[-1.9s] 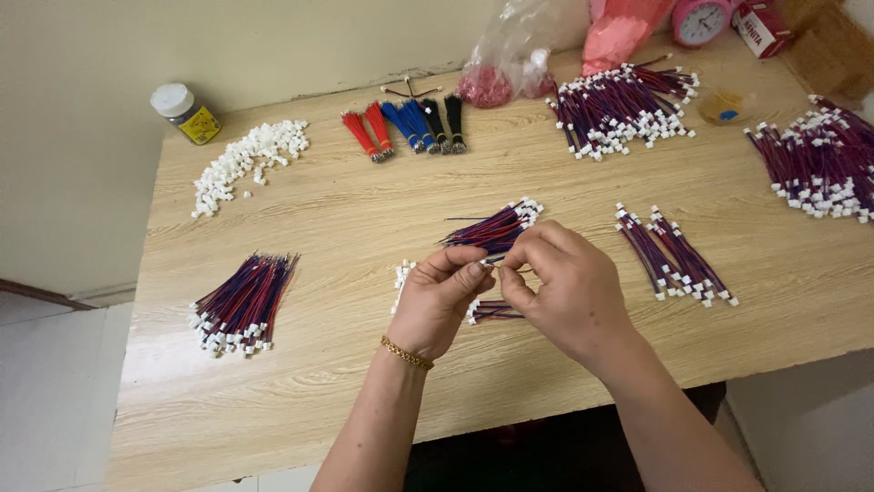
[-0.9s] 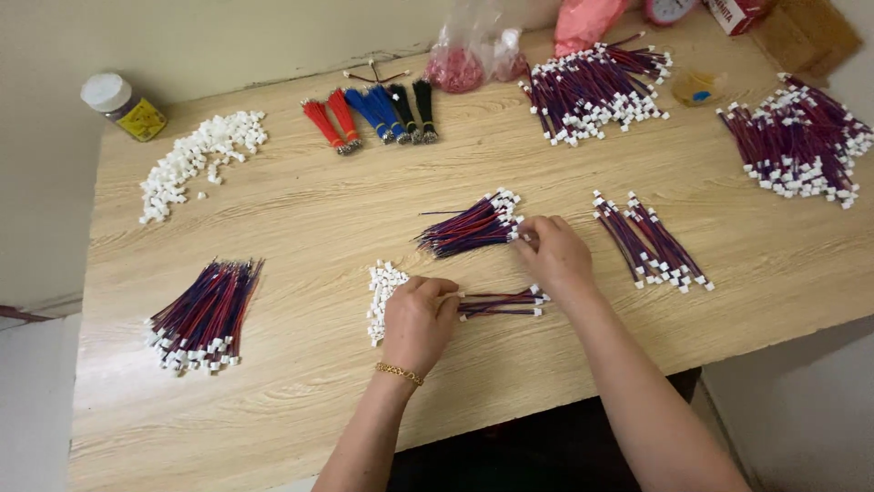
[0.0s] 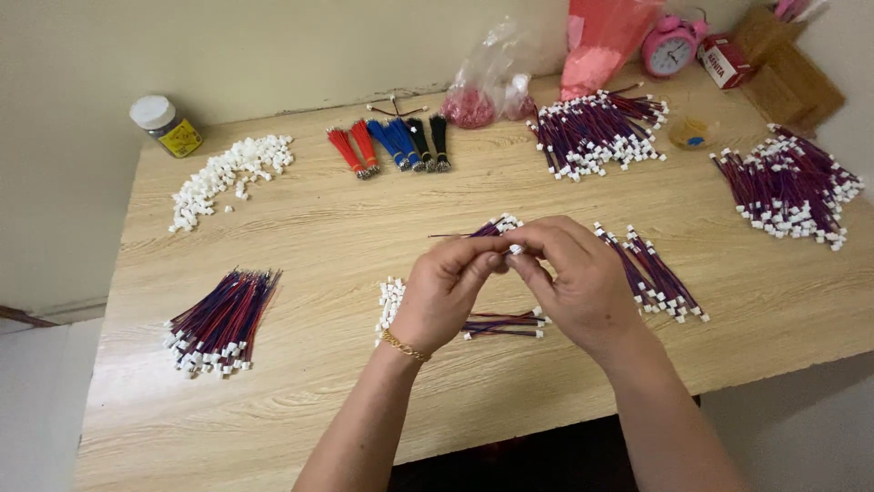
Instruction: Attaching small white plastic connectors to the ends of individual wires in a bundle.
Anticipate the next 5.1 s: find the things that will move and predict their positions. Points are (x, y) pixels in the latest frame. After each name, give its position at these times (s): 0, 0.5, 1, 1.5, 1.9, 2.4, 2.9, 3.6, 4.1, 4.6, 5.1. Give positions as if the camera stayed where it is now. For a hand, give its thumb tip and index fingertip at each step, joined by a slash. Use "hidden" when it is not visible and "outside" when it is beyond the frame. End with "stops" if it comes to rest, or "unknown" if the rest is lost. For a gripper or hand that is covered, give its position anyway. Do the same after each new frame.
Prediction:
red, blue and black wire set with white plug: (492, 250) (490, 252) (480, 275) (482, 276) (481, 272) (480, 272) (478, 271) (477, 278) stops
left hand: (497, 255)/(512, 246) (448, 275)/(453, 271) (458, 269)/(465, 258) (468, 272)/(470, 270) (469, 268)/(471, 270) (464, 265)/(468, 260) (455, 264)/(463, 265) (387, 253)/(388, 248) (394, 278)/(392, 275) (409, 257)/(411, 242) (450, 270)/(449, 258)
right hand: (510, 252)/(506, 235) (536, 261)/(536, 227) (492, 280)/(485, 279) (492, 277)/(487, 281) (490, 275)/(486, 278) (490, 272)/(487, 280) (486, 273)/(483, 280) (483, 274)/(479, 277) (478, 280)/(475, 282) (476, 280)/(474, 283) (476, 283)/(479, 288)

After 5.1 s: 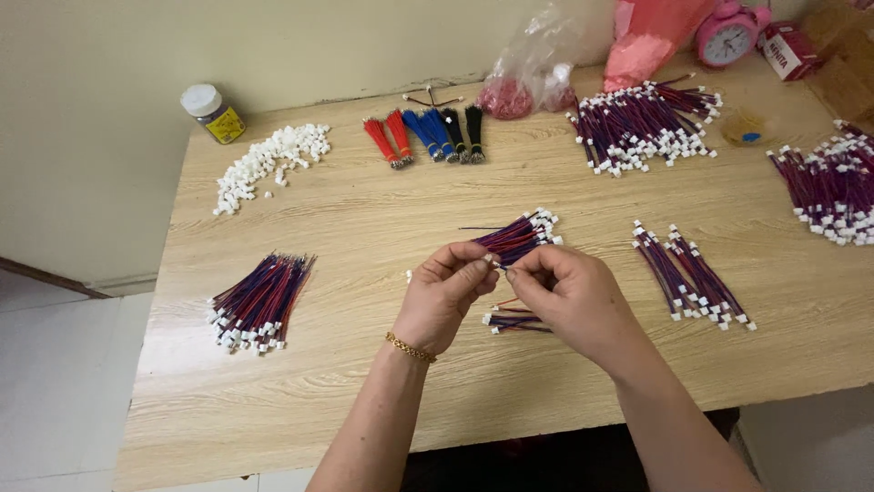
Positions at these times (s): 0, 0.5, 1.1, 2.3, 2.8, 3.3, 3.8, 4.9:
red, blue and black wire set with white plug: (507, 271) (508, 273) (511, 273) (518, 270) (513, 245) (532, 202) (518, 197) (531, 274)
small white plastic connector: (489, 258) (492, 267) (496, 271) (503, 262) (494, 243) (506, 212) (500, 212) hidden
left hand: (484, 263)/(484, 250) (491, 273)/(492, 256) (493, 275)/(496, 259) (498, 264)/(503, 248) (491, 244)/(497, 233) (502, 218)/(507, 205) (495, 216)/(500, 206) (500, 286)/(506, 278)
right hand: (512, 277)/(514, 282) (513, 278)/(517, 285) (522, 281)/(519, 291) (519, 268)/(521, 277) (517, 244)/(504, 243) (524, 233)/(523, 227) (525, 213)/(530, 213) (559, 248)/(562, 241)

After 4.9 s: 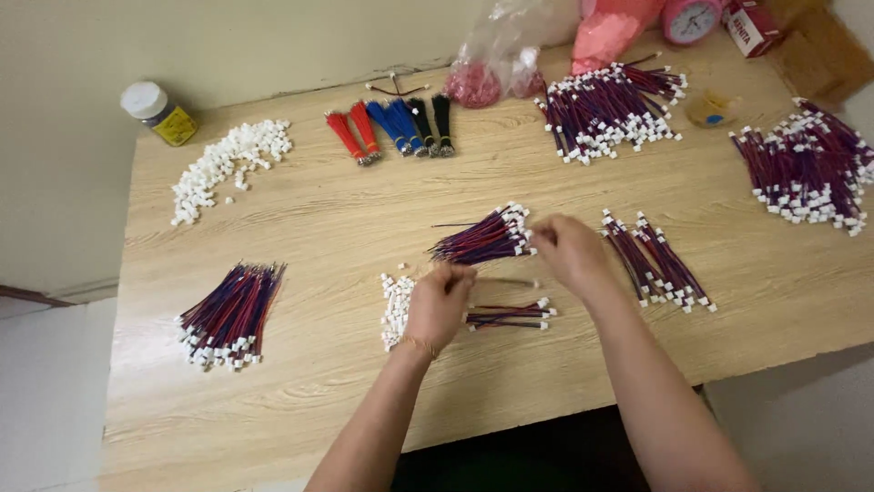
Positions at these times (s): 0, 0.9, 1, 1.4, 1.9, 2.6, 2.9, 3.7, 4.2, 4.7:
red, blue and black wire set with white plug: hidden (482, 263) (479, 265) (495, 240) (503, 222) (472, 237) (473, 236) (462, 246) (463, 249) (475, 254)
left hand: (474, 288)/(480, 280) (463, 290)/(464, 277) (463, 286)/(464, 273) (503, 245)/(511, 234) (447, 242)/(455, 242) (441, 227)/(466, 233) (460, 235)/(467, 232) (395, 261)/(391, 248) (415, 247)/(415, 237) (454, 253)/(458, 242)
right hand: (530, 248)/(533, 240) (503, 267)/(503, 255) (504, 265)/(504, 253) (509, 245)/(506, 241) (551, 228)/(556, 204) (489, 243)/(484, 244) (484, 244)/(481, 246) (469, 246)/(468, 247) (467, 249)/(468, 250) (484, 260)/(484, 274)

